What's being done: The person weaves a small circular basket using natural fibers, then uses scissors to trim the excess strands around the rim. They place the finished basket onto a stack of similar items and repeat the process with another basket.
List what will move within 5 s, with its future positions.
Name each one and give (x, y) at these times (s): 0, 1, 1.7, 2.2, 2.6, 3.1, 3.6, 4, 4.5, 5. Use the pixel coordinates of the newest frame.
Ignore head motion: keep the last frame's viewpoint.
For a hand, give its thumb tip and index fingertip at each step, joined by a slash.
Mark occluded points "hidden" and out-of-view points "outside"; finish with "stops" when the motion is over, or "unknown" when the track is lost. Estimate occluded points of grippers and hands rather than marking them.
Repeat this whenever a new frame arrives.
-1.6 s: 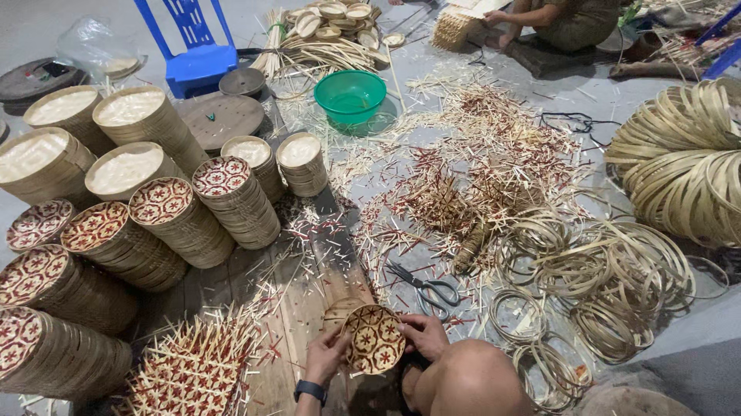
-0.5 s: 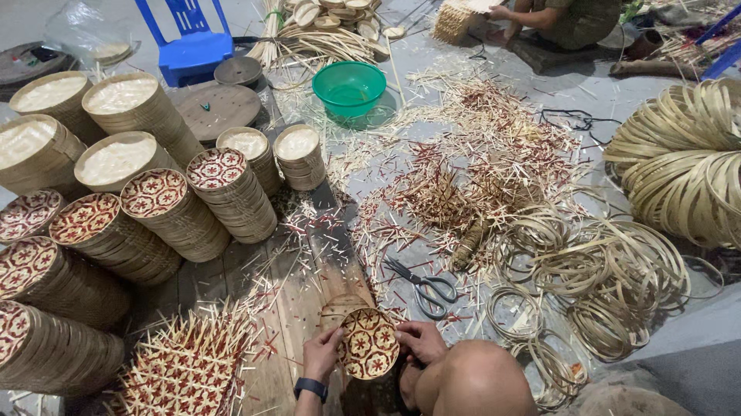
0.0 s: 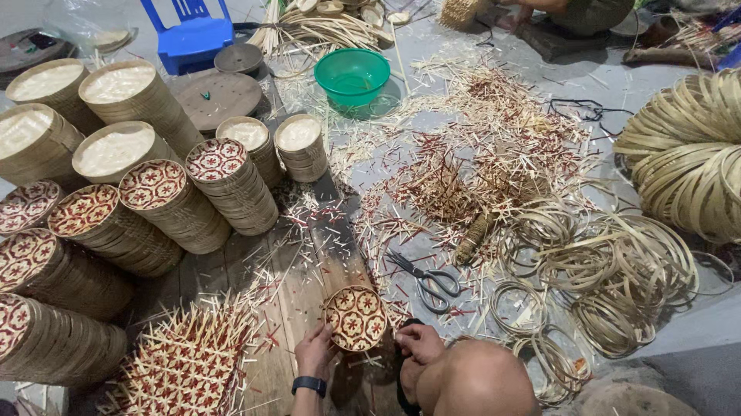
small round red-patterned woven basket: (355, 319) (355, 316) (352, 313) (350, 312) (338, 287) (232, 172) (93, 202) (189, 146) (213, 161) (212, 162)
left hand: (329, 322)/(327, 321) (337, 330)/(334, 328) (334, 339)/(319, 339) (383, 302)/(356, 296) (337, 322)/(343, 302) (242, 217)/(246, 199) (132, 245)/(127, 218) (204, 184)/(208, 170) (222, 192)/(229, 182) (216, 194)/(222, 189)
right hand: (389, 332)/(389, 331) (394, 331)/(397, 331) (397, 333)/(399, 334) (396, 331)/(399, 334) (395, 330)/(398, 333) (399, 329)/(403, 330) (398, 330)/(404, 329) (400, 332)/(404, 331) (401, 337)/(405, 341) (397, 334)/(401, 337)

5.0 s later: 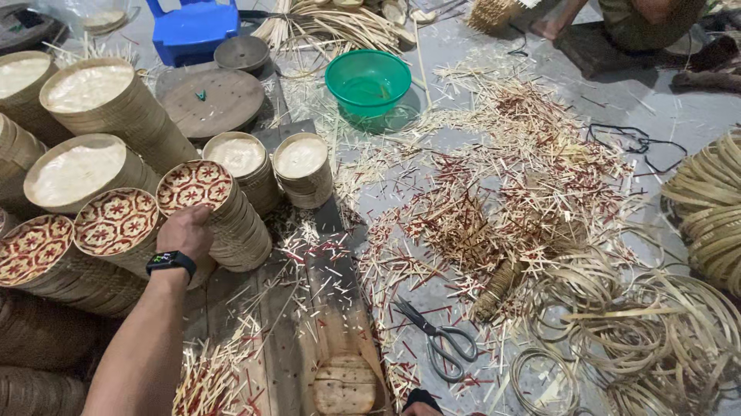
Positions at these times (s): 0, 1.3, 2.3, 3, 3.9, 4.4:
red and cream woven bamboo piece: (214, 387) (214, 387) (262, 340) (347, 372) (329, 389) (339, 386)
left hand: (199, 225)/(207, 217) (192, 413)/(178, 396) (247, 412)/(257, 393) (320, 390)/(305, 392) (291, 413)/(281, 409) (261, 399)/(222, 401)
right hand: (398, 399)/(402, 403) (400, 405)/(404, 405) (401, 396)/(403, 396) (393, 386)/(396, 383) (516, 409)/(525, 399) (554, 402)/(565, 404)

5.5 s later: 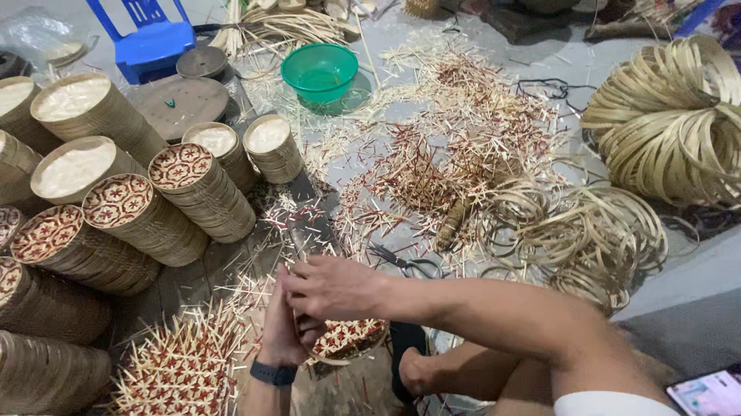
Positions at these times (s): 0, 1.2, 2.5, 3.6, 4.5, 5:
red and cream woven bamboo piece: (345, 332) (345, 332) (345, 332) (345, 332) (325, 302) (336, 293)
thin bamboo ring: (310, 329) (307, 312) (329, 312) (331, 316) (330, 311) (338, 305)
left hand: (275, 270)/(309, 287) (267, 287)/(262, 305) (303, 323)/(298, 323) (309, 322)/(300, 319) (307, 310)/(299, 312) (324, 280)/(323, 275)
right hand: (306, 310)/(302, 296) (313, 266)/(322, 289) (352, 295)/(355, 289) (350, 295)/(351, 290) (343, 291)/(346, 286) (333, 328)/(343, 349)

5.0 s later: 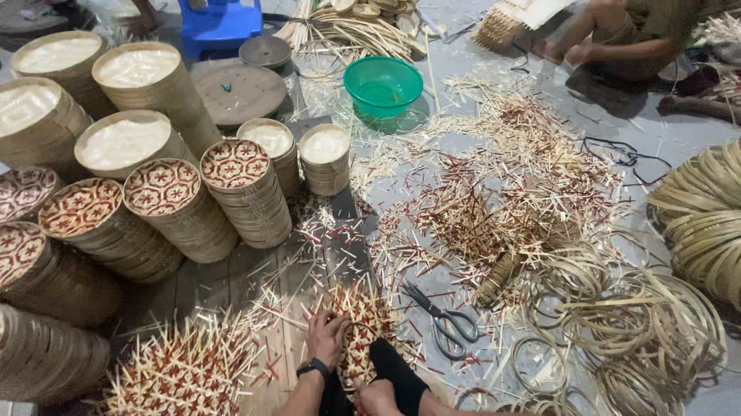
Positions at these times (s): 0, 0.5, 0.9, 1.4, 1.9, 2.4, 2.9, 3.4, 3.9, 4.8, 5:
red and cream woven bamboo piece: (359, 335) (357, 334) (355, 348) (350, 350) (345, 351) (345, 346) (351, 308) (356, 356) (361, 344) (367, 351) (365, 351)
round wooden mold: hidden hidden hidden hidden hidden hidden hidden (344, 362) (351, 345) (360, 342) (359, 344)
metal scissors: (441, 317) (441, 317) (441, 317) (441, 317) (441, 317) (441, 317) (441, 317) (433, 317) (448, 351) (409, 344) (408, 343)
thin bamboo ring: (360, 350) (357, 350) (356, 354) (351, 354) (346, 359) hidden hidden hidden hidden hidden hidden
left hand: (351, 319)/(349, 312) (348, 318)/(347, 317) (348, 314)/(345, 317) (346, 309)/(327, 309) (322, 336)/(320, 339) (326, 337)/(320, 335) (349, 347)/(351, 337) (359, 384)/(342, 348) (359, 367)/(360, 330) (375, 355)/(357, 322) (370, 363)/(358, 328)
right hand: (347, 372)/(354, 398) (362, 349)/(370, 358) (368, 324)/(375, 329) (342, 307)/(347, 306) (323, 323)/(342, 325) (368, 300)/(371, 303) (487, 267)/(500, 269) (442, 344)/(452, 322) (448, 373)/(457, 363) (422, 362)/(431, 343) (428, 354)/(435, 347)

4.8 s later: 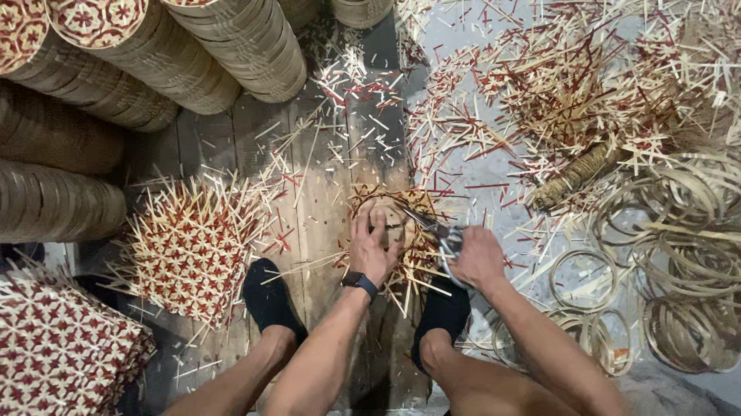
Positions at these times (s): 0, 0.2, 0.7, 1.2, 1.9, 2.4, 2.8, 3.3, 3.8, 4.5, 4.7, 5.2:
metal scissors: (440, 232) (440, 230) (444, 228) (441, 229) (438, 228) (438, 230) (436, 234) (438, 232) (447, 233) (423, 221) (430, 226) (466, 213)
clump of woven bamboo offcuts: hidden hidden hidden hidden hidden hidden hidden hidden hidden (434, 220) (438, 222) (449, 191)
left hand: (398, 241)/(383, 204) (392, 247)/(384, 210) (383, 245)/(398, 213) (393, 251)/(394, 213) (400, 253)/(381, 214) (398, 254)/(394, 215) (407, 248)/(377, 216) (398, 256)/(384, 218) (400, 259)/(397, 224) (397, 261)/(392, 219) (386, 263)/(396, 224) (386, 268)/(396, 228)
right hand: (450, 253)/(467, 236) (460, 245)/(470, 238) (451, 245)/(472, 233) (460, 241)/(473, 231) (451, 240)/(468, 224) (452, 240)/(466, 226) (444, 245)/(466, 231) (454, 238)/(464, 226) (473, 236)/(475, 226) (457, 227)/(464, 223) (469, 233)/(472, 232) (481, 214)/(484, 209)

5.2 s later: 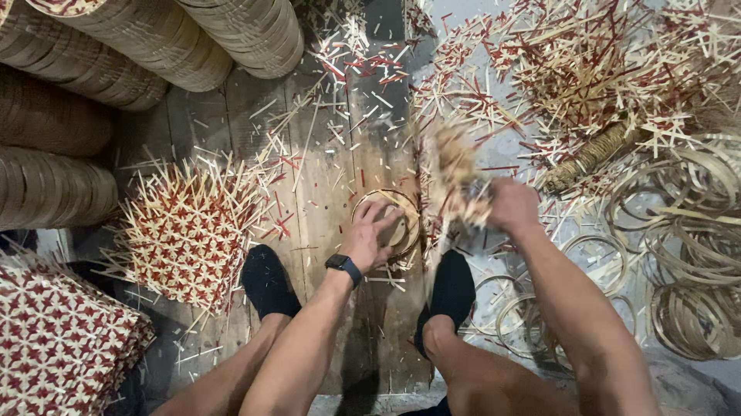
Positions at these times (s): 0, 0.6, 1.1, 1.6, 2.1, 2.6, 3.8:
red and cream woven bamboo piece: (387, 224) (397, 228) (394, 232) (393, 229) (387, 229) (384, 223) (346, 121)
round wooden mold: (387, 224) (400, 236) (393, 231) (392, 226) (387, 227) (400, 229) (440, 233)
metal scissors: (473, 196) (523, 177) stops
clump of woven bamboo offcuts: (456, 173) (461, 88) stops
left hand: (389, 252)/(400, 212) (399, 197)/(391, 195) (364, 218)/(357, 226) (366, 232)/(365, 227) (370, 247)/(372, 239) (373, 224)/(370, 210) (328, 169)/(342, 150)
right hand: (488, 196)/(492, 192) (421, 218)/(425, 215) (423, 237)/(423, 238) (424, 234)/(424, 236) (413, 239)/(420, 238) (386, 236)/(407, 219) (456, 236)/(446, 224)

